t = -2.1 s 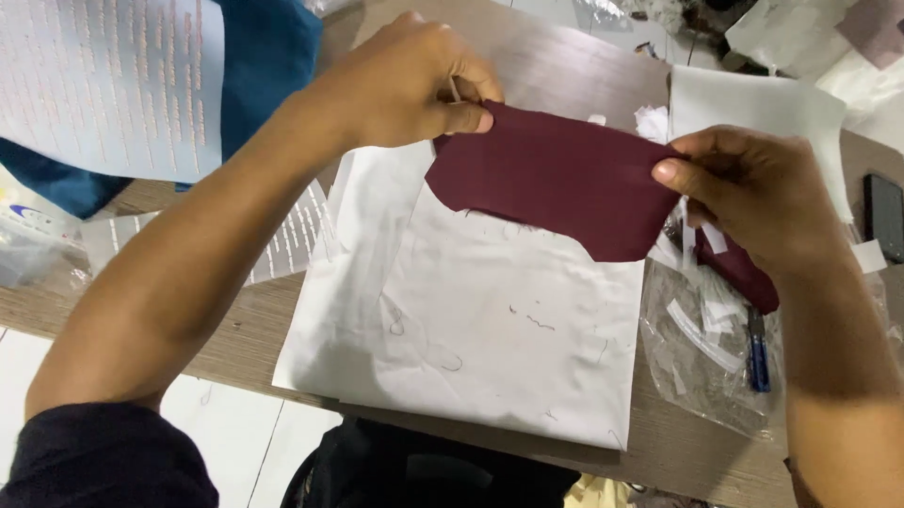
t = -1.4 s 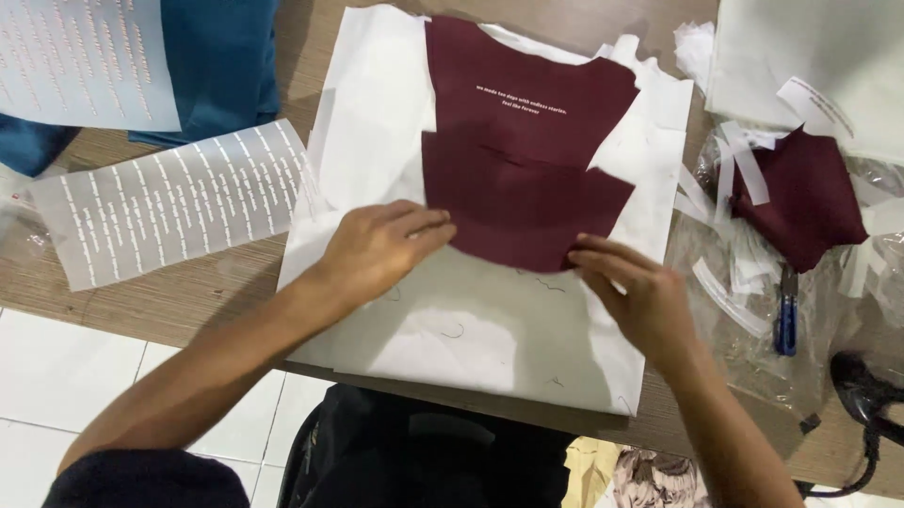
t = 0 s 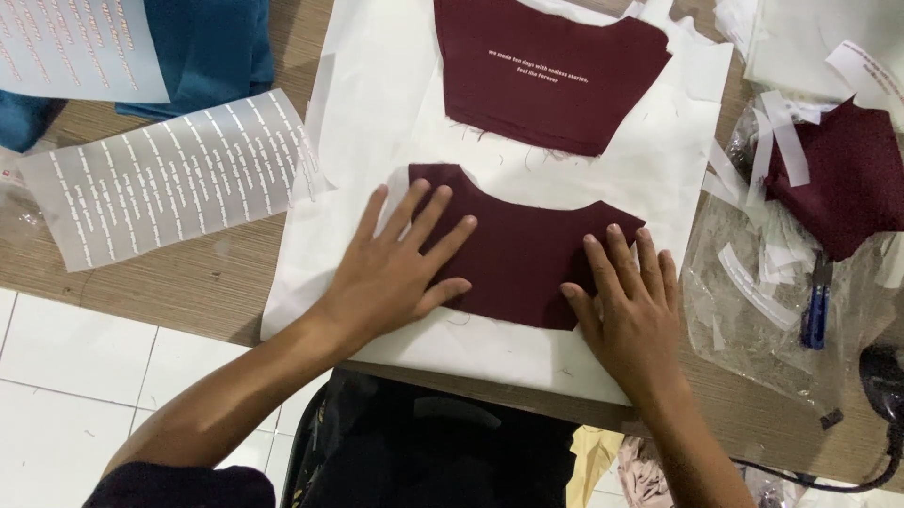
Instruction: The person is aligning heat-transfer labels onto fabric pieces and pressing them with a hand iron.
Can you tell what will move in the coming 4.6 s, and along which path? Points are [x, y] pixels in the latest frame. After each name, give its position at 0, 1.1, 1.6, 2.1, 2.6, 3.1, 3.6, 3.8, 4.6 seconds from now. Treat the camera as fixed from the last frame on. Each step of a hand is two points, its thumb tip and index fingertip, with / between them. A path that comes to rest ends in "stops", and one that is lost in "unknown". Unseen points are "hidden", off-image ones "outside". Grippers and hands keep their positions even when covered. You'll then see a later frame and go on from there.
heat-transfer label strip: [754, 291] [754, 291] [754, 291] [734, 255] [566, 292] [528, 272] [502, 246] [501, 244] [509, 238]
left hand: [472, 289]/[472, 224] [457, 276]/[460, 189] [451, 286]/[462, 211] [493, 280]/[508, 209] [546, 341]/[561, 274] [478, 274]/[502, 260] [440, 251]/[470, 235] [450, 260]/[465, 242] [431, 272]/[466, 237]
right hand: [564, 288]/[585, 241] [626, 267]/[650, 235] [766, 283]/[788, 287] [771, 281]/[783, 284] [589, 318]/[598, 305] [562, 286]/[554, 273] [530, 260]/[524, 252] [529, 261]/[524, 251] [559, 273]/[569, 256]

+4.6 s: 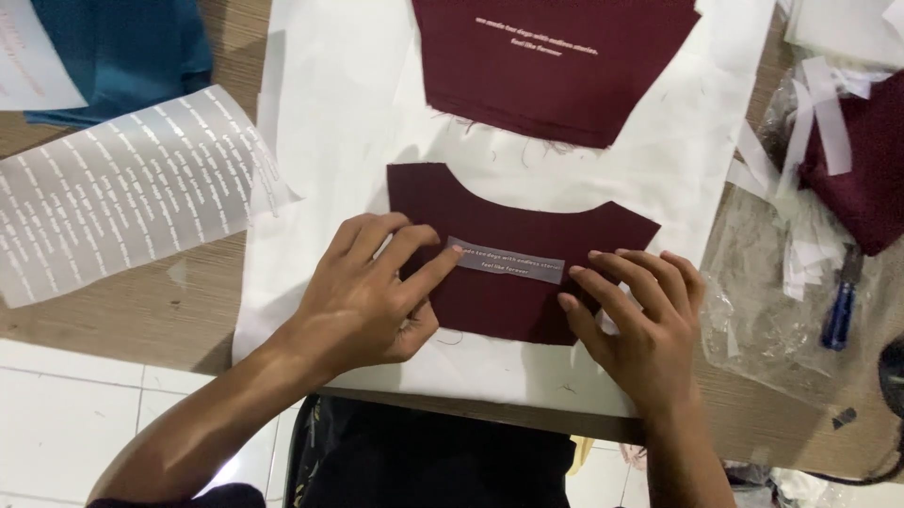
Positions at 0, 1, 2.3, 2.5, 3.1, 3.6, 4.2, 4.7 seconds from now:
left hand: [417, 297]/[456, 257] [378, 325]/[373, 273] [436, 330]/[453, 264] [423, 324]/[453, 264] [416, 323]/[451, 267] stops
right hand: [563, 290]/[574, 272] [673, 307]/[678, 283] [555, 311]/[565, 283] stops

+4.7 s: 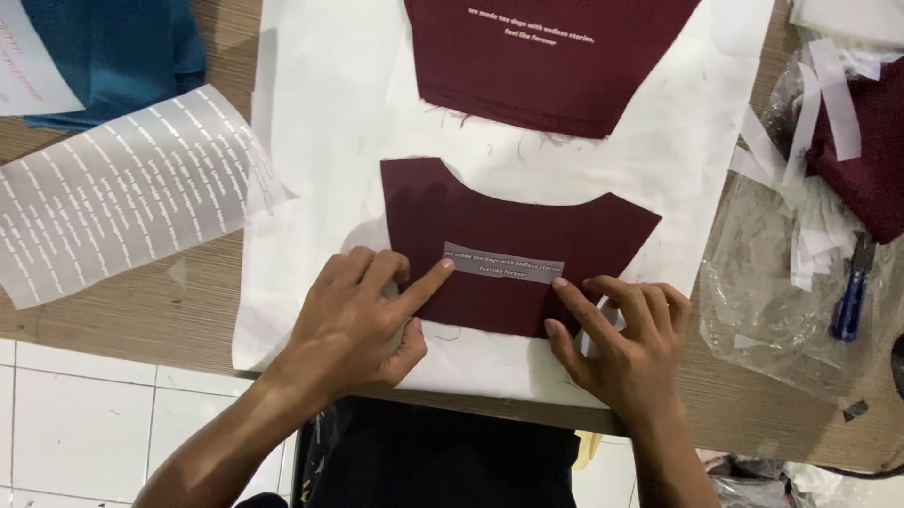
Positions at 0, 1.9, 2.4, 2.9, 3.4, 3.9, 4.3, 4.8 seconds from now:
black and chrome hand iron: [898, 370] [898, 370] [751, 329] [622, 293] [509, 262] [519, 259] [510, 261] [507, 262]
left hand: [411, 315]/[447, 261] [411, 287]/[406, 236] [410, 288]/[404, 237] [406, 286]/[396, 236] [323, 278]/[322, 225] [441, 266]/[458, 243] [408, 232]/[427, 197] [392, 215]/[409, 188]

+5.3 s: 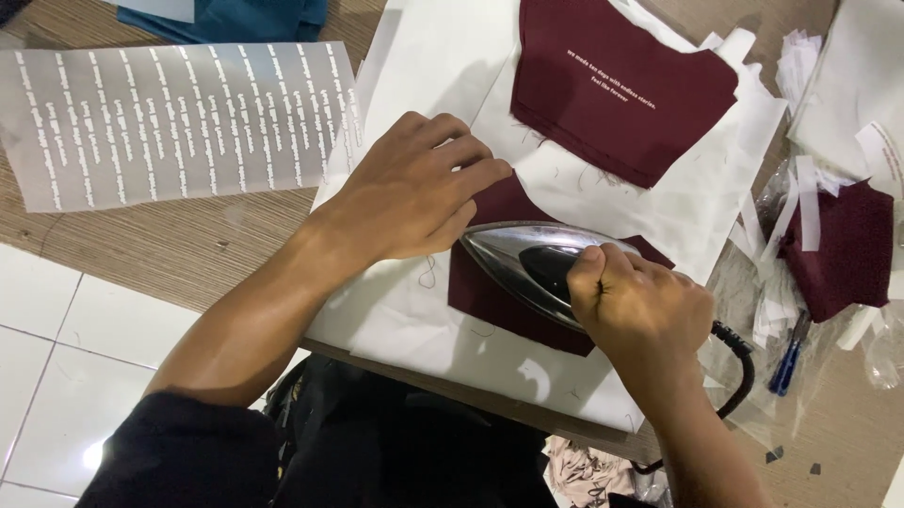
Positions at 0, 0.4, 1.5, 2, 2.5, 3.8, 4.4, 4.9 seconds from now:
black and chrome hand iron: [568, 275] [562, 289] [562, 299] [551, 291] [557, 290] [896, 460] [853, 424] [853, 424]
left hand: [470, 196]/[502, 171] [460, 176]/[498, 149] [429, 156]/[484, 97] [423, 156]/[484, 106] [433, 169]/[500, 126] [504, 273]/[529, 266] [498, 280]/[513, 264] [490, 276]/[501, 256]
right hand: [606, 247]/[609, 298] [603, 255]/[604, 306] [595, 258]/[605, 300] [591, 254]/[589, 286] [597, 257]/[598, 297] [884, 420]/outside [650, 272]/[678, 266] [614, 309]/[605, 285]

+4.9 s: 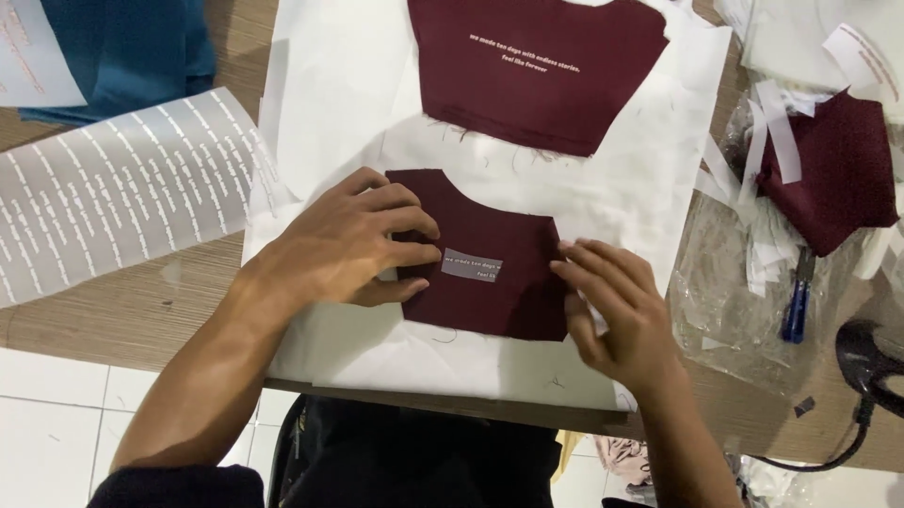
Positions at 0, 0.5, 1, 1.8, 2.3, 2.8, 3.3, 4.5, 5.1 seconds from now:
left hand: [427, 285]/[437, 262] [422, 285]/[432, 261] [425, 282]/[435, 246] [424, 286]/[424, 251] [424, 286]/[432, 246] [429, 284]/[442, 244] [430, 286]/[439, 247] [407, 215]/[417, 203] [419, 299]/[457, 265]
right hand: [561, 293]/[545, 270] [523, 327]/[510, 272] [548, 279]/[548, 266] [486, 319]/[490, 275] [505, 286]/[516, 271] [494, 281]/[497, 272] [483, 321]/[487, 282] [561, 271]/[576, 258] [566, 278]/[564, 275]

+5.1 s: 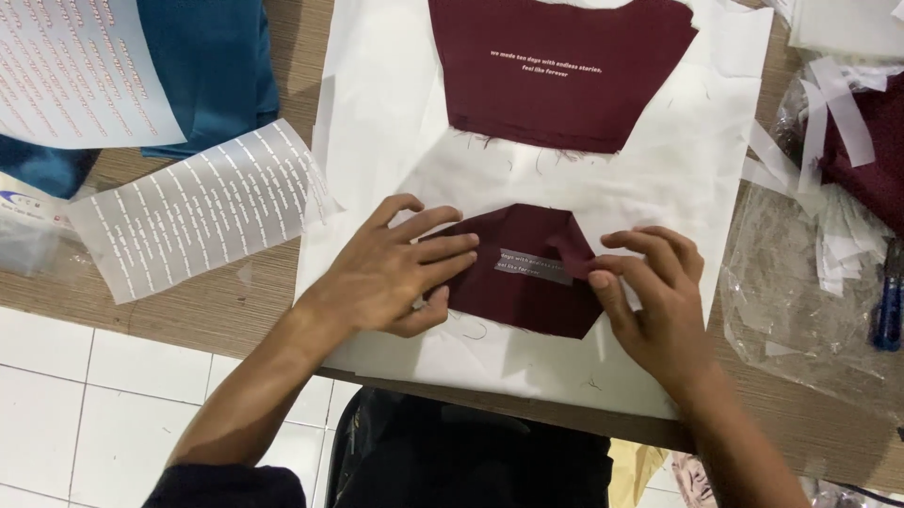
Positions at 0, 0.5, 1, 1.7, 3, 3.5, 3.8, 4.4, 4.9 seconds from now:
maroon fabric piece: [520, 268] [521, 267] [514, 265] [535, 255] stops
left hand: [444, 290]/[479, 258] [449, 304]/[486, 258] [465, 330]/[512, 271] [466, 292]/[451, 248] [475, 296]/[477, 245] [456, 297]/[451, 238] [456, 295]/[451, 236] [454, 295]/[449, 236] [541, 376]/[537, 264]
right hand: [591, 270]/[591, 268] [540, 309]/[543, 278] [522, 309]/[520, 278] [602, 257]/[618, 221] [516, 359]/[536, 269] [478, 360]/[497, 260] [459, 343]/[475, 248] [505, 343]/[528, 255] [530, 339]/[559, 262]

